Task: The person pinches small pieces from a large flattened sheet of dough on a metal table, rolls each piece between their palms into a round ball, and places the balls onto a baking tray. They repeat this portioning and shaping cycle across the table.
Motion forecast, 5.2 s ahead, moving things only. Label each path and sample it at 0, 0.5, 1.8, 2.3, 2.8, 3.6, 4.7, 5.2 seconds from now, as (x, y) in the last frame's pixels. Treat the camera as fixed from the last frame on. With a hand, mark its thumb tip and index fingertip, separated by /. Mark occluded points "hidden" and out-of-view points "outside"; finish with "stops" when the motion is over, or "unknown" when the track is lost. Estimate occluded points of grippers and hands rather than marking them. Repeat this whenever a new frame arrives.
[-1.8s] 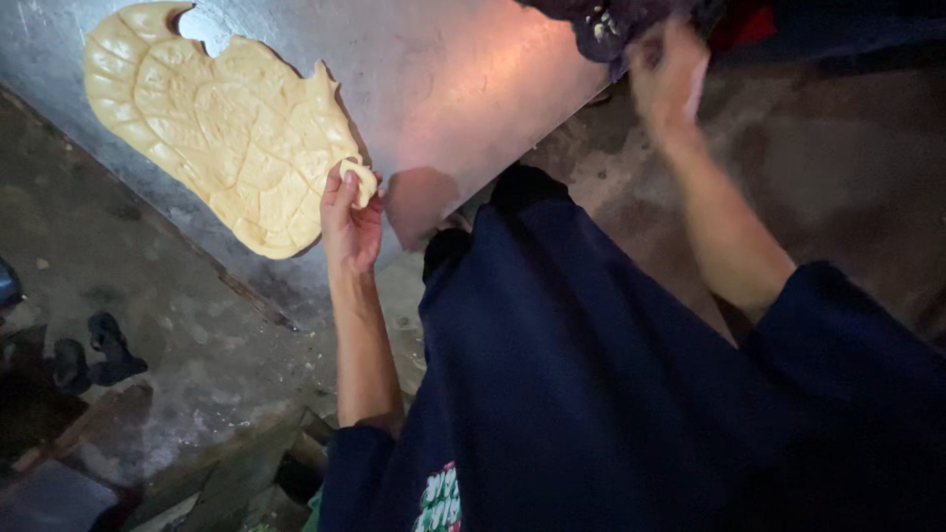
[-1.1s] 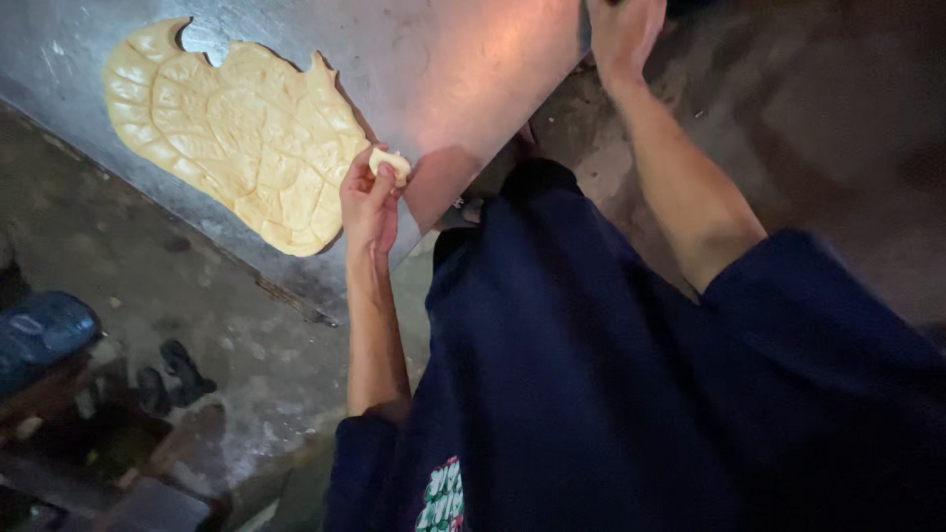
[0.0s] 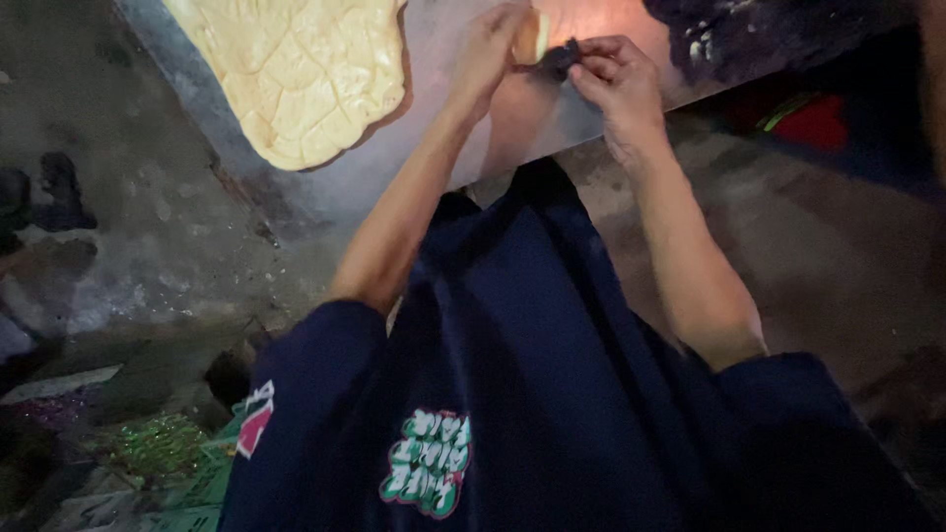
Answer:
small pale dough piece: (532, 37) (512, 48) (510, 102) (505, 98) (502, 92) (532, 52) (539, 41) hidden
lump of dark purple filling: (559, 59) (522, 56) hidden hidden hidden hidden hidden hidden
left hand: outside/(542, 9) (511, 67)/(512, 31) (508, 98)/(500, 73) (502, 101)/(501, 66) (506, 85)/(501, 43) (323, 177)/(322, 157) (306, 238)/(304, 225) (336, 218)/(333, 204)
right hand: (576, 75)/(582, 52) (521, 64)/(518, 34) (519, 84)/(511, 61) (518, 102)/(509, 79) (511, 101)/(510, 79) (543, 52)/(542, 38) unknown

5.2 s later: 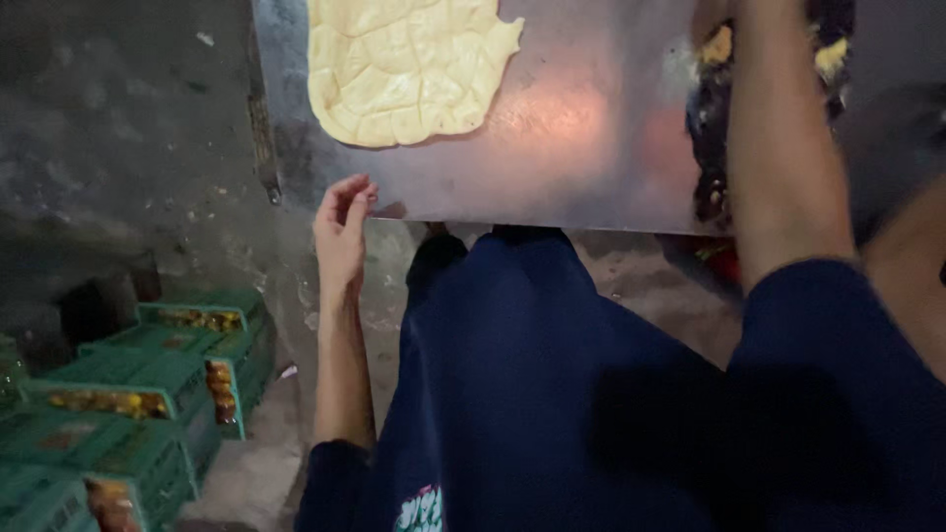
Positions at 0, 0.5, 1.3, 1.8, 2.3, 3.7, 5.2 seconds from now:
small pale dough piece: hidden hidden (645, 172) (495, 161) (507, 154) (478, 164) (580, 140)
left hand: (362, 195)/(364, 181) (343, 236)/(343, 222) (471, 164)/(495, 176) (496, 142)/(519, 148) (508, 137)/(516, 133) (496, 117)/(476, 160) (570, 147)/(598, 124)

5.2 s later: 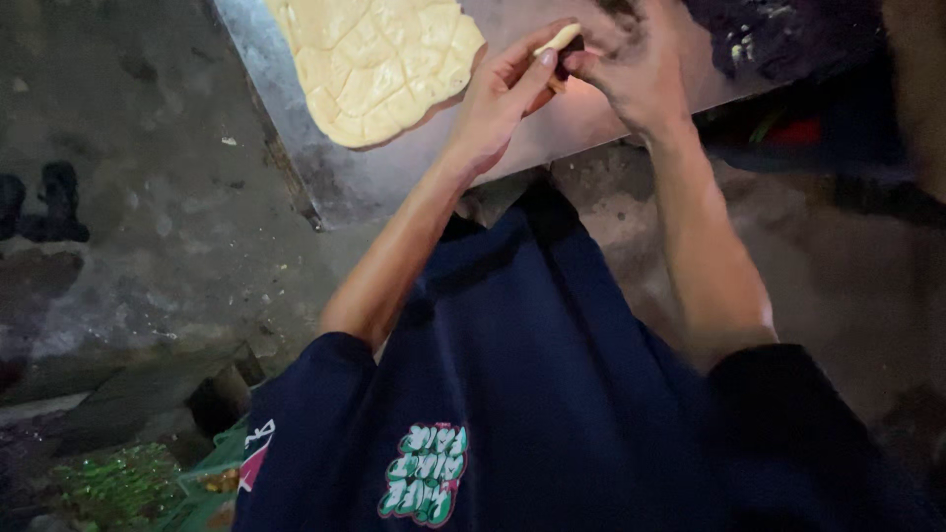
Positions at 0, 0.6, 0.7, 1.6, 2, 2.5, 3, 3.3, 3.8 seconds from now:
small pale dough piece: (560, 47) (508, 76) (499, 86) (527, 78) (542, 92) (531, 107) (527, 93) (529, 90) (532, 79)
lump of dark purple filling: (569, 58) (517, 79) (509, 85) (529, 85) (543, 91) (532, 91) (521, 91) hidden hidden
left hand: (552, 56)/(572, 25) (500, 81)/(498, 47) (502, 81)/(499, 52) (519, 83)/(522, 46) (532, 96)/(536, 77) (522, 101)/(527, 75) (512, 99)/(513, 68) (528, 93)/(525, 58) (528, 75)/(527, 52)
right hand: (578, 62)/(602, 1) (680, 12)/(685, 16) unknown

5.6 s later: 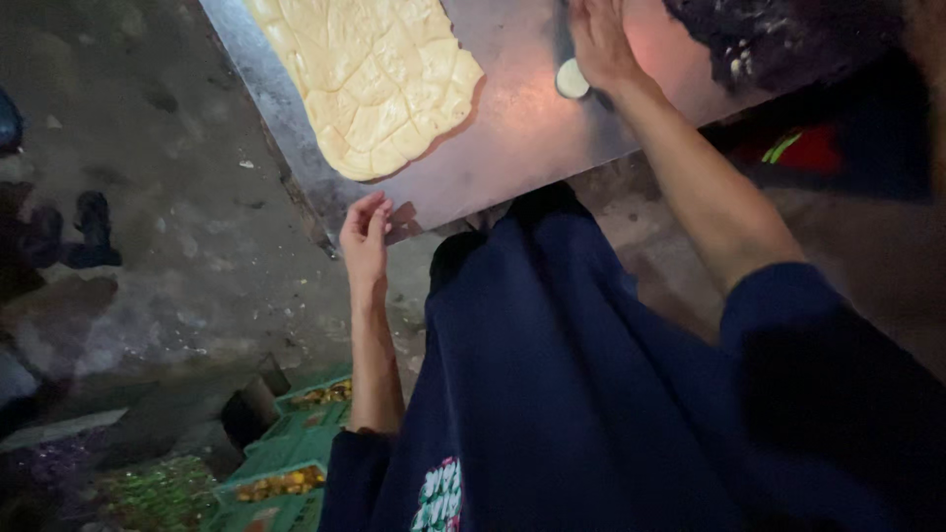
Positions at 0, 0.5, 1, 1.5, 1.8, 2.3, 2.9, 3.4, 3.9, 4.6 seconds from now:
small pale dough piece: hidden hidden hidden (499, 86) (654, 120) (486, 149) (510, 116) (458, 142) (509, 87) (503, 98)
lump of dark purple filling: hidden hidden hidden hidden hidden hidden (752, 106) (731, 106) (577, 109) (503, 98)
left hand: (382, 209)/(382, 196) (412, 212)/(409, 201) (410, 291)/(405, 283) (403, 183)/(406, 171) (479, 166)/(493, 162) (472, 121)/(500, 124) (509, 109)/(511, 97) (447, 92)/(461, 130) (500, 78)/(517, 73) (498, 101)/(505, 63)

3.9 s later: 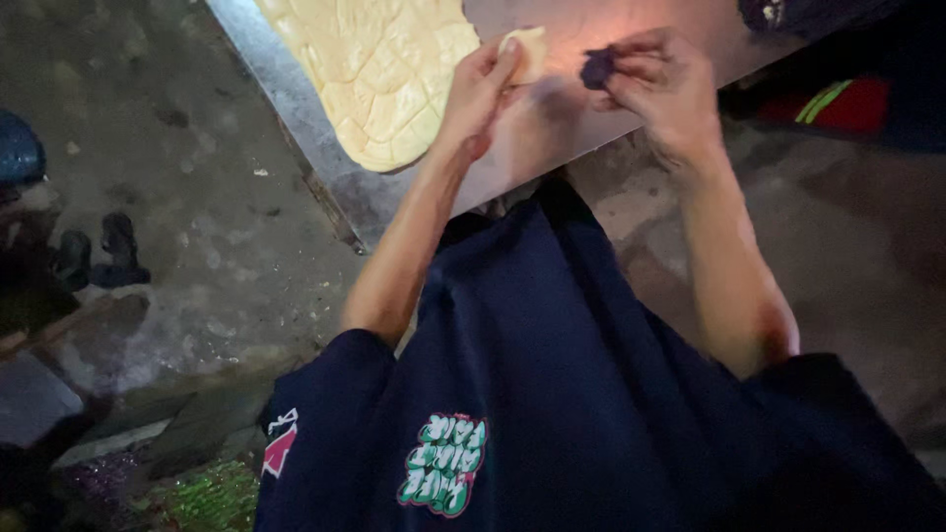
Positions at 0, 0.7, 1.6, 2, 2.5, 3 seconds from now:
small pale dough piece: (525, 53) (522, 63) (534, 102) (533, 86) (518, 92) (564, 52)
lump of dark purple filling: (599, 68) (522, 63) hidden hidden hidden hidden
left hand: (515, 45)/(532, 38) (515, 68)/(519, 27) (524, 107)/(530, 79) (529, 77)/(529, 59) (515, 81)/(514, 57) (483, 114)/(477, 68)
right hand: (609, 80)/(615, 50) (535, 90)/(537, 47) (538, 110)/(537, 90) (534, 80)/(540, 64) (525, 90)/(516, 73) (569, 50)/(569, 41)

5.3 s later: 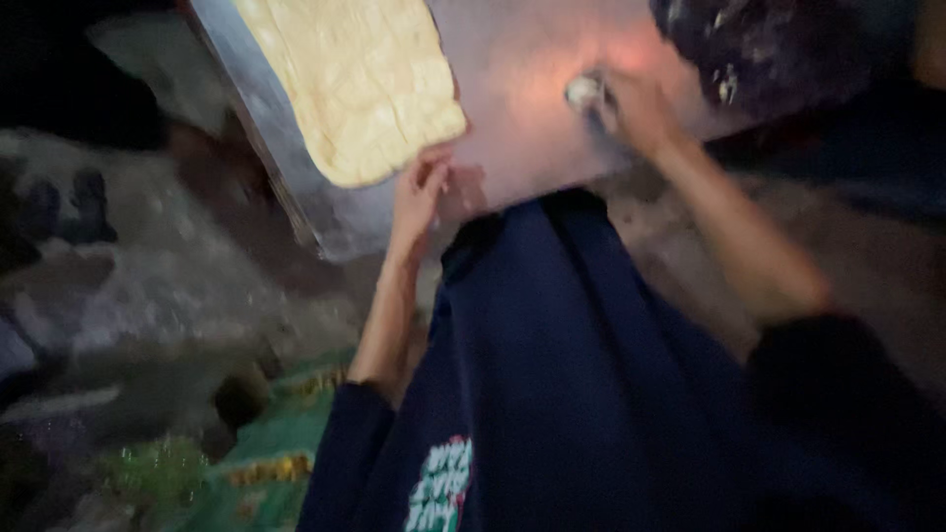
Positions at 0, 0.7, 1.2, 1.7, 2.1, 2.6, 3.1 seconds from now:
small pale dough piece: hidden hidden hidden (461, 138) (483, 145) (572, 126) (473, 130)
left hand: (446, 168)/(451, 155) (416, 242)/(415, 232) (418, 172)/(400, 150) (420, 139)/(414, 129) (439, 103)/(439, 92) (526, 111)/(546, 109) (462, 107)/(476, 111)

